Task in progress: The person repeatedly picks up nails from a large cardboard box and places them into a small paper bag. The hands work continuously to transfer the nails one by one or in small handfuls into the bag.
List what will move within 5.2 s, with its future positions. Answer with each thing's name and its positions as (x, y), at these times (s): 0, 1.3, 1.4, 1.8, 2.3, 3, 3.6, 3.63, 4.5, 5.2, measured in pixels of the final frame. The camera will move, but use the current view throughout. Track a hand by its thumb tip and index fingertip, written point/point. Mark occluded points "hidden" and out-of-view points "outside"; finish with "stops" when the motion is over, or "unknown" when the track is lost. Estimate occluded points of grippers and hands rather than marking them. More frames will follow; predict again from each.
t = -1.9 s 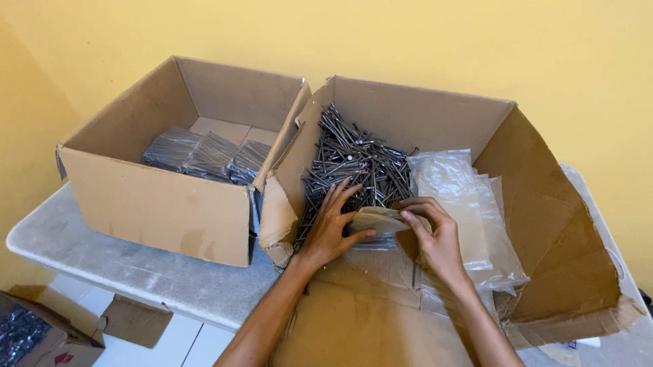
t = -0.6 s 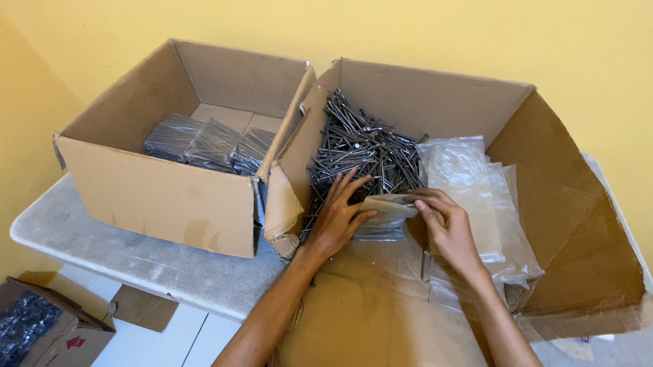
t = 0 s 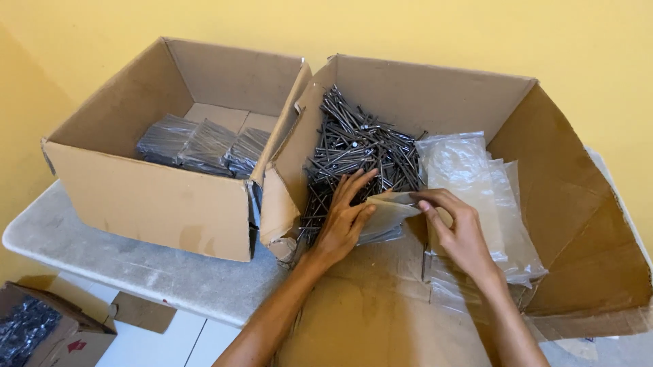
left hand: (377, 206)/(379, 211) (370, 204)/(375, 201) (371, 203)/(375, 200) (381, 232)/(368, 206) (378, 227)/(363, 211) (385, 233)/(383, 187) (382, 229)/(375, 207) (382, 229)/(375, 207) (382, 231)/(372, 209) (379, 227)/(369, 207)
right hand: (421, 204)/(409, 195) (398, 222)/(406, 216) (398, 224)/(402, 213) (396, 226)/(399, 210) (404, 221)/(399, 215) (401, 223)/(398, 219) (398, 224)/(396, 220) (398, 225)/(397, 220) (390, 233)/(391, 222) (386, 234)/(390, 219)

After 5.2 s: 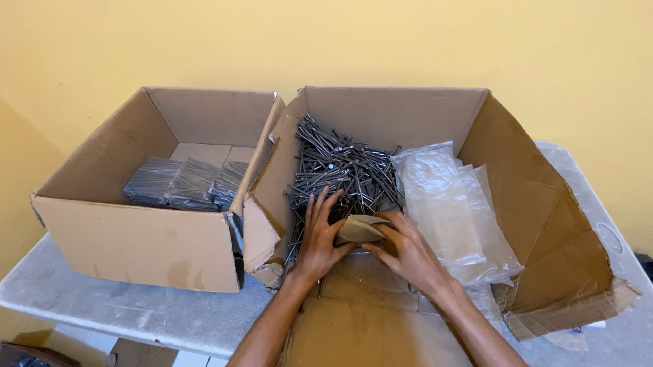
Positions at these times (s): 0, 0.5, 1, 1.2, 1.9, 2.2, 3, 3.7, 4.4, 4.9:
right hand: (365, 247)/(367, 232) (366, 246)/(367, 230) (375, 237)/(375, 229) (375, 237)/(374, 229) (377, 237)/(375, 229) (376, 236)/(375, 230) (373, 236)/(375, 224) (376, 235)/(376, 230) (390, 188)/(388, 181) (371, 180)/(372, 175)

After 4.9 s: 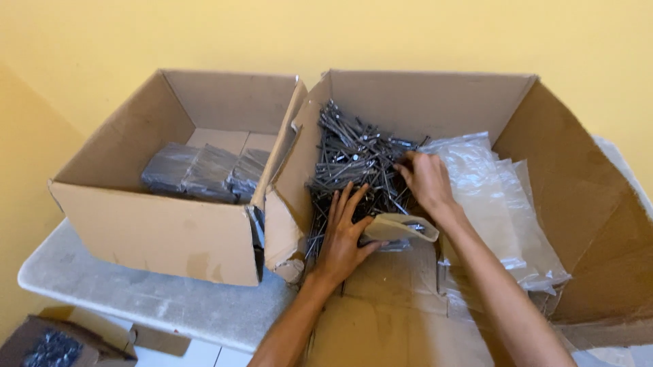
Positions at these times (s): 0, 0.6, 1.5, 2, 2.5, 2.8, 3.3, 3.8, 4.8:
long steel nail: hidden (431, 174) (438, 208) (419, 215) (419, 225) (423, 223) (431, 213) (437, 216) hidden
right hand: (397, 173)/(397, 167) (434, 169)/(432, 167) (454, 201)/(443, 204) (451, 207)/(443, 210) (430, 219)/(421, 218) (434, 216)/(424, 216) (467, 201)/(458, 201) (471, 198)/(466, 202) (422, 223)/(415, 219)

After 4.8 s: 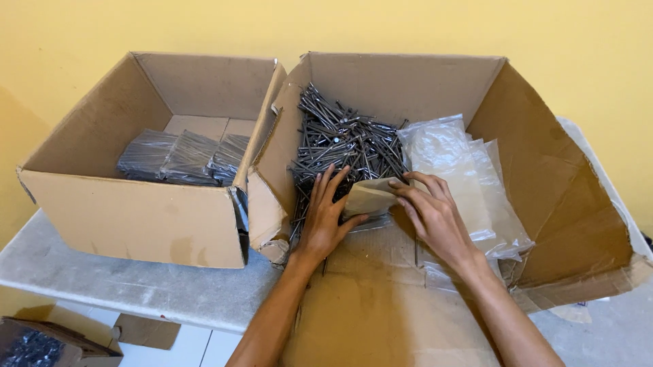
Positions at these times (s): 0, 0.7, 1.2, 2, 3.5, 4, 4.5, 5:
small translucent bag of nails: (371, 201) (376, 206) (377, 205) stops
long steel nail: hidden hidden hidden hidden (408, 155) (411, 197) (401, 198) (401, 194)
left hand: (369, 218)/(355, 197) (372, 221)/(366, 197) (375, 216)/(369, 194) (371, 218)/(366, 194) (371, 219)/(363, 195) (370, 217)/(363, 193) (373, 217)/(362, 192) (376, 219)/(365, 186)
right hand: (400, 199)/(393, 195) (397, 206)/(398, 204) (393, 207)/(395, 204) (389, 210)/(394, 205) (439, 163)/(430, 172) (445, 191)/(441, 212) (434, 195)/(430, 216) (421, 194)/(411, 193)

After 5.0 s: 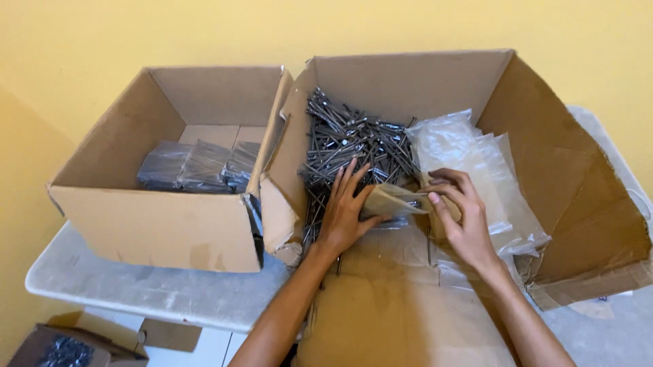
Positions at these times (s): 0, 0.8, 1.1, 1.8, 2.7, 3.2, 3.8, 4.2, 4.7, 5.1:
left hand: (388, 219)/(376, 186) (392, 214)/(374, 186) (389, 211)/(378, 168) (375, 196)/(382, 190) (390, 212)/(373, 190) (380, 216)/(370, 197) (385, 228)/(369, 199) (386, 222)/(371, 199) stops
right hand: (432, 193)/(422, 193) (424, 200)/(415, 188) (424, 202)/(415, 189) (423, 203)/(412, 192) (414, 213)/(409, 206) (409, 214)/(401, 209) (406, 216)/(397, 211) (405, 218)/(397, 214) (406, 218)/(398, 218) (414, 211)/(407, 208)

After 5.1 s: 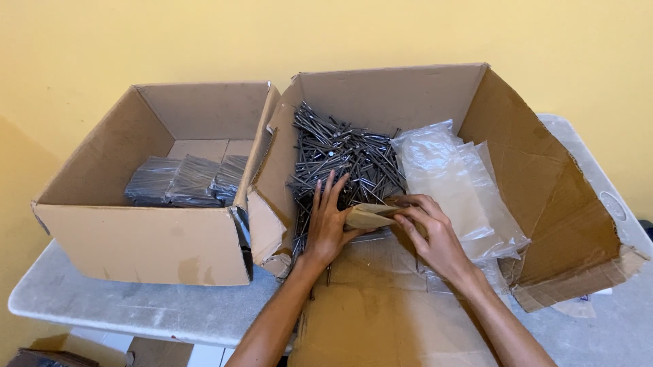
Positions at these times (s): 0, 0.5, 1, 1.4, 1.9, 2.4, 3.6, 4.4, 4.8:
right hand: (399, 218)/(392, 216) (413, 207)/(407, 198) (384, 181)/(383, 170) (383, 173)/(380, 169) (401, 165)/(401, 162) (422, 191)/(415, 191) (412, 200)/(407, 205) (396, 211)/(389, 203) (393, 216)/(386, 211)

